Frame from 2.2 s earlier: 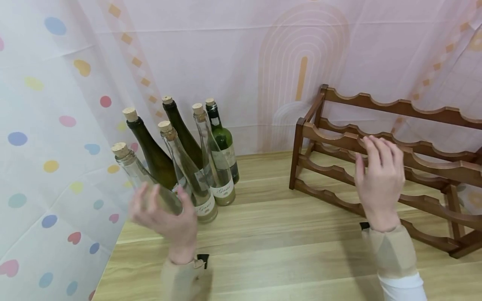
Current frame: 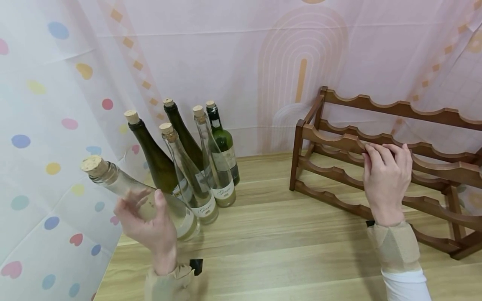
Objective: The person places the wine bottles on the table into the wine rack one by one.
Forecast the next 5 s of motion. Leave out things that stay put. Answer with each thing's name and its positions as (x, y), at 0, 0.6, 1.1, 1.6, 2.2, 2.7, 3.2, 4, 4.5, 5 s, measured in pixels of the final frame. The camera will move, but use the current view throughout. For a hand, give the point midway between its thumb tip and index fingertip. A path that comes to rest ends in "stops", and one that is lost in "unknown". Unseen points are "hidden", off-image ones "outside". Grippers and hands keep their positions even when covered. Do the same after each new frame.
clear glass wine bottle with cork and white label: (153, 206) (171, 202) (191, 203) (212, 202) (223, 204) (232, 202) (250, 193) (262, 197) (266, 206) (270, 207)
left hand: (137, 188) (160, 189) (171, 192) (189, 191) (195, 190) (203, 190) (222, 186) (235, 197) (230, 202) (229, 205)
right hand: (355, 147) (336, 154) (284, 175) (256, 201) (248, 212) (252, 208) (266, 199) (279, 197) (279, 202) (281, 204)

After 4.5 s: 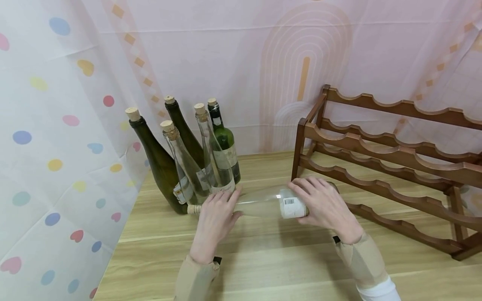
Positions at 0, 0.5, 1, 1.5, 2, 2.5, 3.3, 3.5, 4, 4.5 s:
clear glass wine bottle with cork and white label: (267, 205) (271, 206) (281, 210) (280, 210) (283, 208) (293, 204) (312, 193) (315, 186) (319, 177) (320, 173)
left hand: (231, 200) (230, 204) (238, 212) (240, 214) (244, 220) (261, 226) (291, 220) (295, 216) (302, 207) (302, 196)
right hand: (280, 201) (282, 203) (357, 155) (387, 153) stops

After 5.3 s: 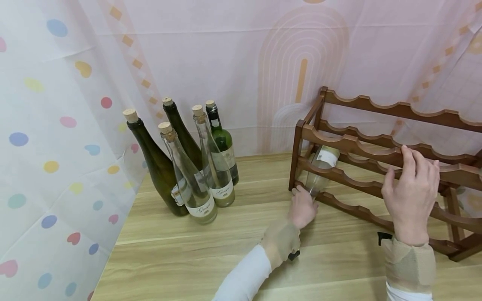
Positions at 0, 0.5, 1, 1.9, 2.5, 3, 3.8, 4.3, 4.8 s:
clear glass wine bottle with cork and white label: (189, 181) (189, 181) (189, 181) (189, 181) (189, 181) (189, 181) (188, 180) (189, 183) (192, 191)
left hand: (297, 195) (297, 196) (297, 195) (297, 196) (281, 184) (202, 155) (175, 151) (175, 159) (173, 167)

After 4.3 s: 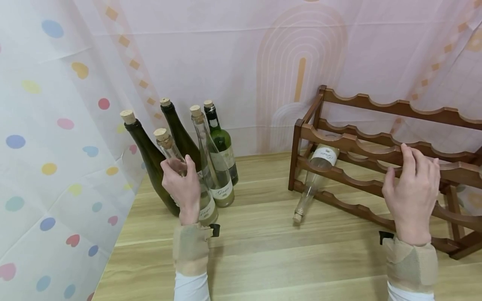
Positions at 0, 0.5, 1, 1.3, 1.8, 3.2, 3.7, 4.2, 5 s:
clear glass wine bottle with cork and white label: (188, 184) (191, 192) (212, 195) (221, 197) (238, 197) (278, 189) (279, 195) (285, 199) (294, 195)
left hand: (173, 160) (171, 168) (175, 178) (178, 180) (190, 183) (227, 185) (236, 195) (236, 199) (243, 207)
right hand: (384, 156) (385, 155) (343, 158) (286, 184) (265, 203) (300, 193) (299, 196) (304, 196) (364, 165)

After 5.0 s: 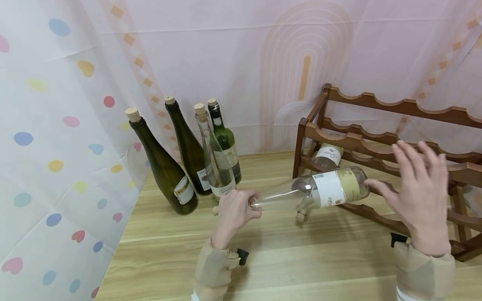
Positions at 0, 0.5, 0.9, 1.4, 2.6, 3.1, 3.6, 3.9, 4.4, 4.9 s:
clear glass wine bottle with cork and white label: (297, 194) (305, 208) (309, 211) (318, 214) (345, 208) (352, 192) (354, 182) stops
left hand: (246, 206) (257, 215) (262, 223) (273, 236) (323, 241) (334, 226) (340, 216) (333, 204) (333, 215) (334, 220)
right hand: (369, 165) (406, 158) stops

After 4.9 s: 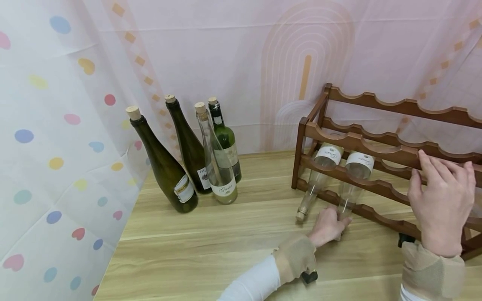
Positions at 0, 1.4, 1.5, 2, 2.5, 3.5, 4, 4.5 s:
clear glass wine bottle with cork and white label: (216, 162) (216, 162) (216, 162) (216, 162) (212, 165) (246, 186) (258, 193) (275, 189)
left hand: (334, 220) (201, 130) (201, 129) (203, 134) (196, 137) (196, 169) (205, 176) (235, 176)

